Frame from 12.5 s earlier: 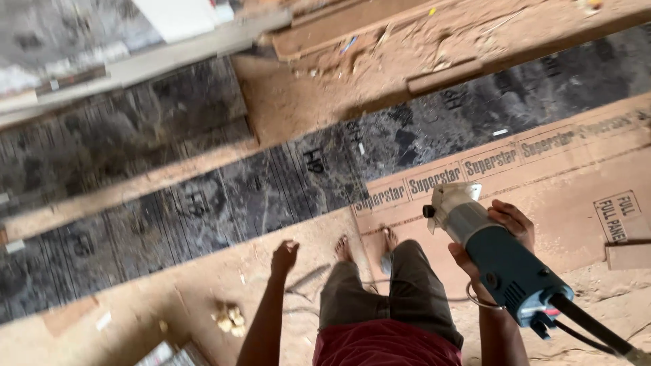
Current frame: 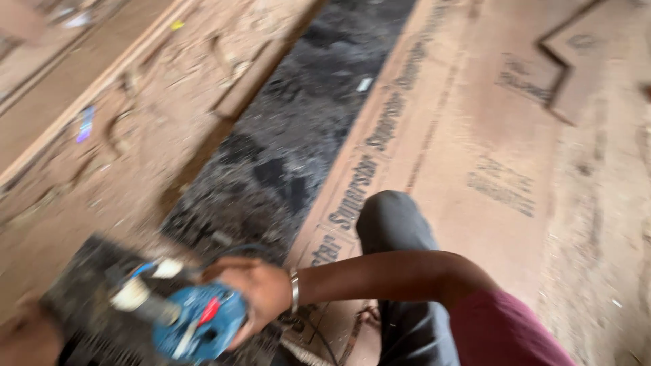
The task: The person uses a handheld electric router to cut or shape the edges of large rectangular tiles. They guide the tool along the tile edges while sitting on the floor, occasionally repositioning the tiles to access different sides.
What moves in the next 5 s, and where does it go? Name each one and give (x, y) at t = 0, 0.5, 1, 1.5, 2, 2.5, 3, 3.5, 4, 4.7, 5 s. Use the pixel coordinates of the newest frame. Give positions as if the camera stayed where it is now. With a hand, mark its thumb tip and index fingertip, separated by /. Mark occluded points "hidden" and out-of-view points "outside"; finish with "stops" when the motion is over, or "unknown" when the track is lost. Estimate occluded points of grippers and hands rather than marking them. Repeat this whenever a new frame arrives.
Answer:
blue handheld electric router: (203, 323) (207, 316) (210, 311) (206, 304) (194, 298) (189, 293) (184, 290) (178, 281) (193, 266) (197, 258) (200, 252)
long black marble-patterned tile: (102, 315) outside outside outside outside outside outside outside outside outside outside
left hand: (30, 304)/(36, 325) (29, 300)/(30, 328) (31, 299)/(36, 328) (31, 295)/(46, 337) (31, 296)/(46, 336) (35, 295)/(49, 334) (37, 296)/(53, 335) (41, 294)/(52, 325) (44, 292)/(52, 315) (62, 275)/(62, 293) (64, 274)/(68, 296)
right hand: (228, 351)/(206, 285) (220, 349)/(197, 291) (222, 342)/(197, 288) (213, 337)/(191, 280) (200, 339)/(181, 277) (195, 338)/(175, 276) (190, 336)/(173, 275) (186, 326)/(167, 265) (190, 319)/(171, 272) (183, 313)/(168, 262) (180, 299)/(174, 257)

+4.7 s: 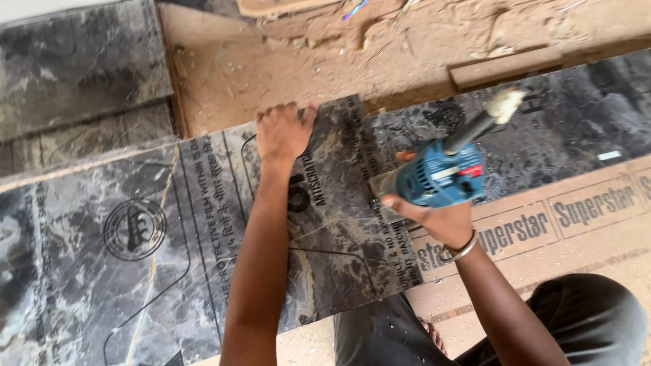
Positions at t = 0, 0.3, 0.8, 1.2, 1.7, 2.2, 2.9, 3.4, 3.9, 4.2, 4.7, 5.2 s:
blue handheld electric router: (432, 177) (437, 175) (440, 173) (443, 188) (474, 307) (488, 320) (465, 254) (450, 197) (444, 173) (443, 170) (442, 164) (437, 165)
long black marble-patterned tile: (188, 244) (190, 247) (194, 246) (196, 244) (203, 241) stops
left hand: (314, 104)/(296, 114) (315, 104)/(296, 120) (317, 102)/(299, 127) (317, 104)/(298, 126) (316, 105)/(297, 121) (314, 108)/(295, 117) (318, 103)/(298, 127) stops
right hand: (387, 203)/(406, 159) (390, 192)/(410, 160) (393, 187)/(416, 156) (397, 213)/(412, 171) (432, 308)/(449, 258) (442, 326)/(459, 274) (425, 271)/(440, 219) (406, 219)/(418, 172) (401, 194)/(416, 152) (401, 192)/(418, 150) (399, 188)/(415, 147) (395, 185)/(416, 146)

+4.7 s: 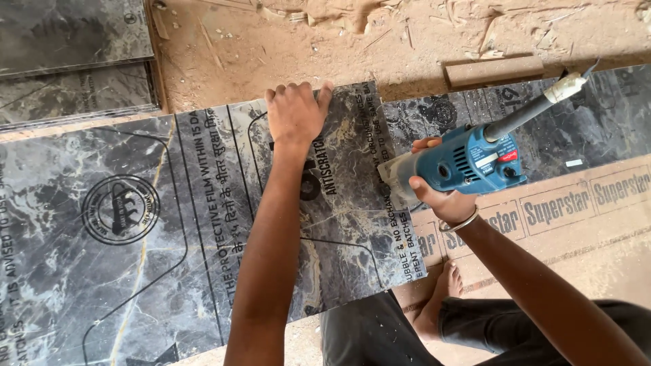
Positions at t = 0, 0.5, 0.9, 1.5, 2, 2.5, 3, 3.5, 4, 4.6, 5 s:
blue handheld electric router: (456, 163) (449, 163) (448, 158) (447, 152) (445, 146) (443, 139) (440, 132) (438, 125) (433, 120) (430, 114) (428, 111)
right hand: (411, 184)/(429, 144) (406, 179)/(429, 142) (404, 179)/(426, 142) (400, 172)/(423, 135) (399, 165)/(423, 130) (397, 161)/(423, 124) (395, 155)/(422, 122) (394, 147)/(429, 112) (393, 142)/(435, 102) (391, 132)/(434, 93) (392, 129)/(429, 91)

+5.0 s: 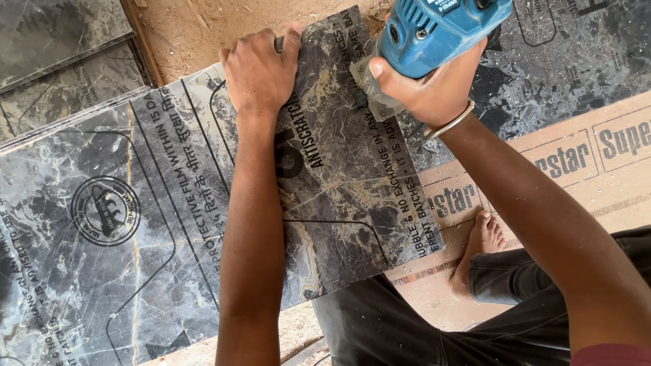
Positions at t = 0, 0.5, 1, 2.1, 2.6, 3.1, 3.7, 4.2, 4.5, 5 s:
blue handheld electric router: (427, 33) (422, 28) (417, 25) hidden hidden hidden (472, 124) (499, 191) (490, 160) (460, 49)
left hand: (294, 26)/(275, 57) (297, 25)/(276, 56) (298, 25)/(278, 64) (300, 28)/(277, 58) (298, 26)/(276, 57) (296, 24)/(275, 59) (295, 26)/(280, 59) (300, 25)/(279, 43) (302, 24)/(281, 49) (306, 21)/(285, 56)
right hand: (380, 68)/(426, 0) (375, 61)/outside (370, 54)/(407, 11) unknown

